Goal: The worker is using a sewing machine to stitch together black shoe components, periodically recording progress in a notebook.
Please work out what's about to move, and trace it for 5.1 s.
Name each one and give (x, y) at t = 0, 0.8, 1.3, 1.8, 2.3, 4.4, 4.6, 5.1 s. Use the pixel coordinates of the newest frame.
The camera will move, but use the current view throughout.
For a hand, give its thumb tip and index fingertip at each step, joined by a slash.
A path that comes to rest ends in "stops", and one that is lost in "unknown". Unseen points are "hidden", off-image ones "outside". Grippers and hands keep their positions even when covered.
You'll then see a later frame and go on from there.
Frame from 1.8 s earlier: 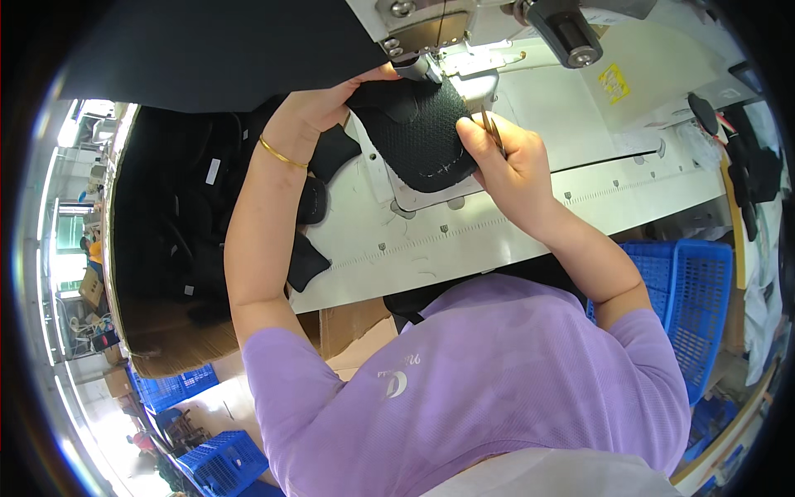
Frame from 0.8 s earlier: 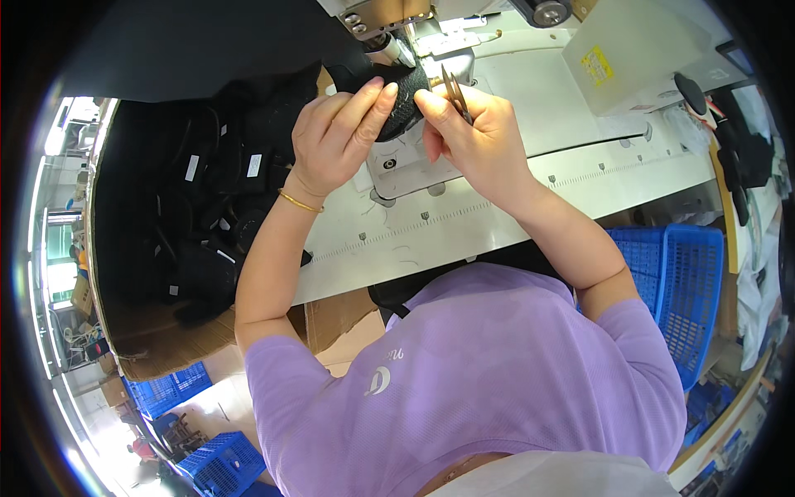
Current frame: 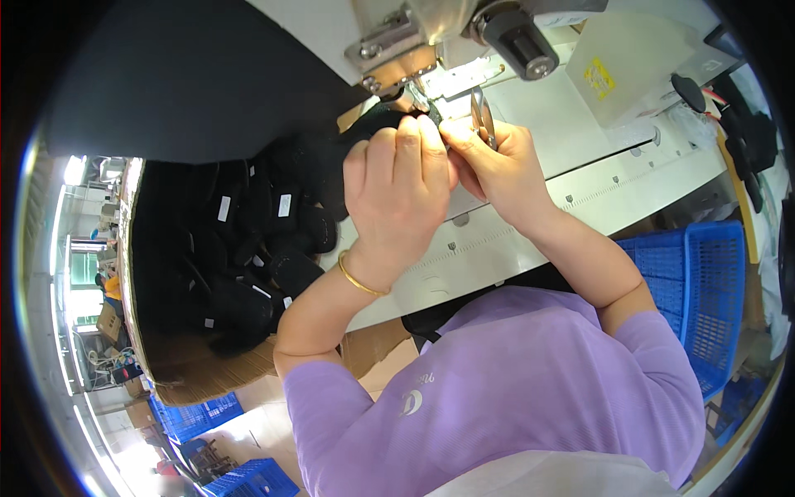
metal thread snips: (483, 119) (489, 119) (488, 118) (491, 152) (493, 181) (461, 194) (484, 191) (563, 74)
black shoe tongue piece: (391, 130) (393, 149) (390, 136) (400, 138) (372, 166) (436, 233) (444, 228) hidden
left hand: (433, 149)/(420, 129) (438, 162)/(442, 145) (435, 143)/(435, 133) (400, 137)/(406, 118) (377, 178)/(379, 151) (415, 208)/(432, 197) (425, 207)/(435, 198) (327, 185)/(331, 163)
right hand: (446, 127)/(455, 171) (451, 121)/(460, 162) (454, 122)/(457, 162) (467, 161)/(447, 180) (471, 191)/(481, 181) (465, 195)/(460, 199) (471, 185)/(470, 201) (524, 85)/(539, 100)

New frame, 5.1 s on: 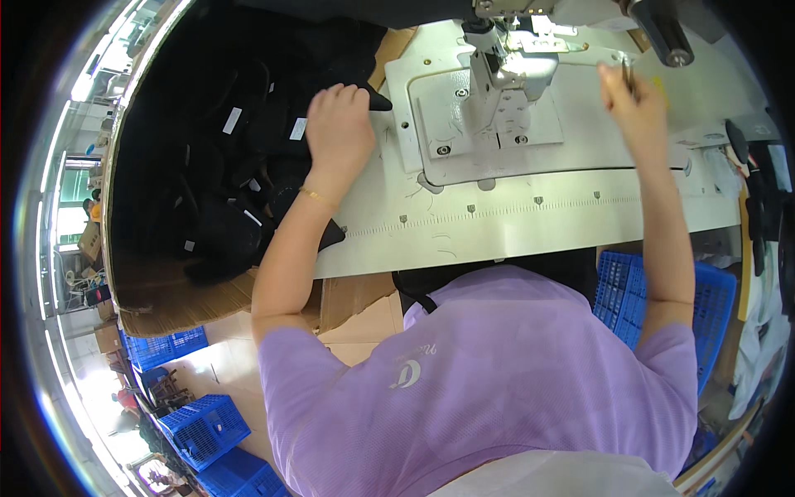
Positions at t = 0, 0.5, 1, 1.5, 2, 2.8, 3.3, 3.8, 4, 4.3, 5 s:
metal thread snips: (629, 77) (560, 152) (532, 126) (543, 126) (541, 92) (552, 86) (563, 88) (559, 85) (564, 114) (549, 146) (510, 221)
black shoe tongue piece: (348, 104) (502, 126) (488, 87) (517, 80) (506, 66) (524, 63) (526, 73) (519, 60) (532, 70) (493, 62) (475, 179)
left hand: (350, 116)/(360, 94) (451, 68)/(464, 66) (428, 27)/(437, 28) (455, 109)/(476, 90) (444, 79)/(475, 57) (456, 101)/(466, 81) (496, 111)/(513, 97) (495, 99)/(503, 79) (473, 85)/(484, 64) (455, 84)/(467, 62) (452, 139)/(459, 137)
right hand: (589, 73)/(597, 92) (520, 143)/(520, 154) (503, 109)/(509, 138) (512, 112)/(517, 158) (508, 86)/(503, 122) (516, 79)/(497, 109) (526, 77)/(521, 128) (523, 79)/(518, 122) (530, 93)/(507, 112) (509, 137)/(496, 148) (495, 193)/(508, 170)

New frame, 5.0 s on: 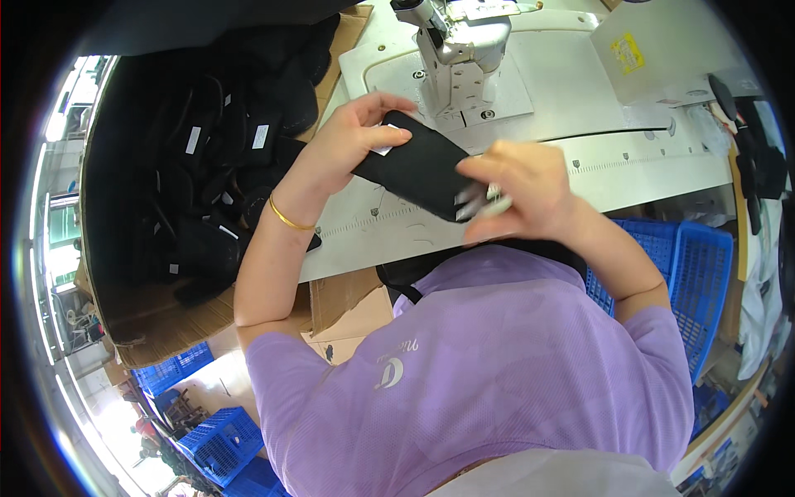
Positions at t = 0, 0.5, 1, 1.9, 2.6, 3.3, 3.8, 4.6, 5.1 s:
metal thread snips: (482, 201) (469, 127) (484, 127) (514, 127) (508, 105) (491, 59) (503, 53) (513, 48) (515, 49)
black shoe tongue piece: (420, 165) (435, 159) (550, 129) hidden hidden hidden hidden hidden hidden
black shoe tongue piece: (289, 104) (289, 104) (273, 112) (419, 97) (418, 67) (409, 54) (393, 47) (402, 58) (401, 45)
left hand: (411, 123)/(420, 120) (411, 122)/(427, 119) (323, 89)/(285, 79) (392, 54)/(391, 29) (389, 67)/(365, 29) (395, 64)/(421, 35) (420, 73)/(434, 42) (445, 84)/(457, 60) (440, 73)/(446, 44)
right hand: (462, 174)/(474, 148) (475, 126)/(469, 137) (546, 108)/(543, 109) (474, 119)/(482, 120) (468, 97)/(478, 130) (457, 57)/(449, 92) (465, 50)/(456, 91) (474, 47)/(473, 96) (478, 49)/(469, 90)

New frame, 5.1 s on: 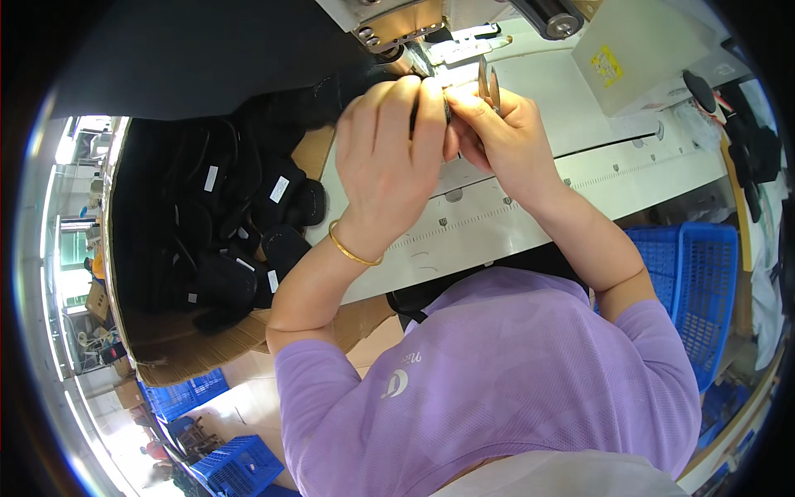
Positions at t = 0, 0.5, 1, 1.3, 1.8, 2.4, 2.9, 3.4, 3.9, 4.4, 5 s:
metal thread snips: (489, 87) (470, 140) (450, 165) (494, 180) (454, 163) (540, 63) (524, 98) (498, 150) (484, 137) (479, 117) (475, 94)
black shoe tongue piece: (385, 102) (371, 129) (428, 204) (436, 164) (430, 203) hidden hidden hidden hidden hidden hidden
black shoe tongue piece: hidden (346, 105) (346, 105) (346, 105) (346, 105) (351, 107) (383, 185) (410, 146) (393, 127) (402, 116) (396, 103)
left hand: (426, 117)/(426, 92) (382, 130)/(379, 102) (414, 170)/(423, 156) (403, 149)/(419, 147) (415, 171)/(429, 163) (342, 119)/(346, 90) (355, 180)/(369, 174) (396, 99)/(399, 94) (357, 63)/(362, 59) (397, 131)/(410, 115) (390, 116)/(407, 87)
right hand: (456, 92)/(452, 130) (464, 148)/(458, 150) (457, 183)/(464, 164) (461, 203)/(464, 182) (462, 163)/(457, 171) (520, 67)/(535, 70) (489, 139)/(491, 143) (455, 150)/(465, 150) (441, 133)/(457, 164) (446, 116)/(455, 160) (441, 96)/(442, 135)

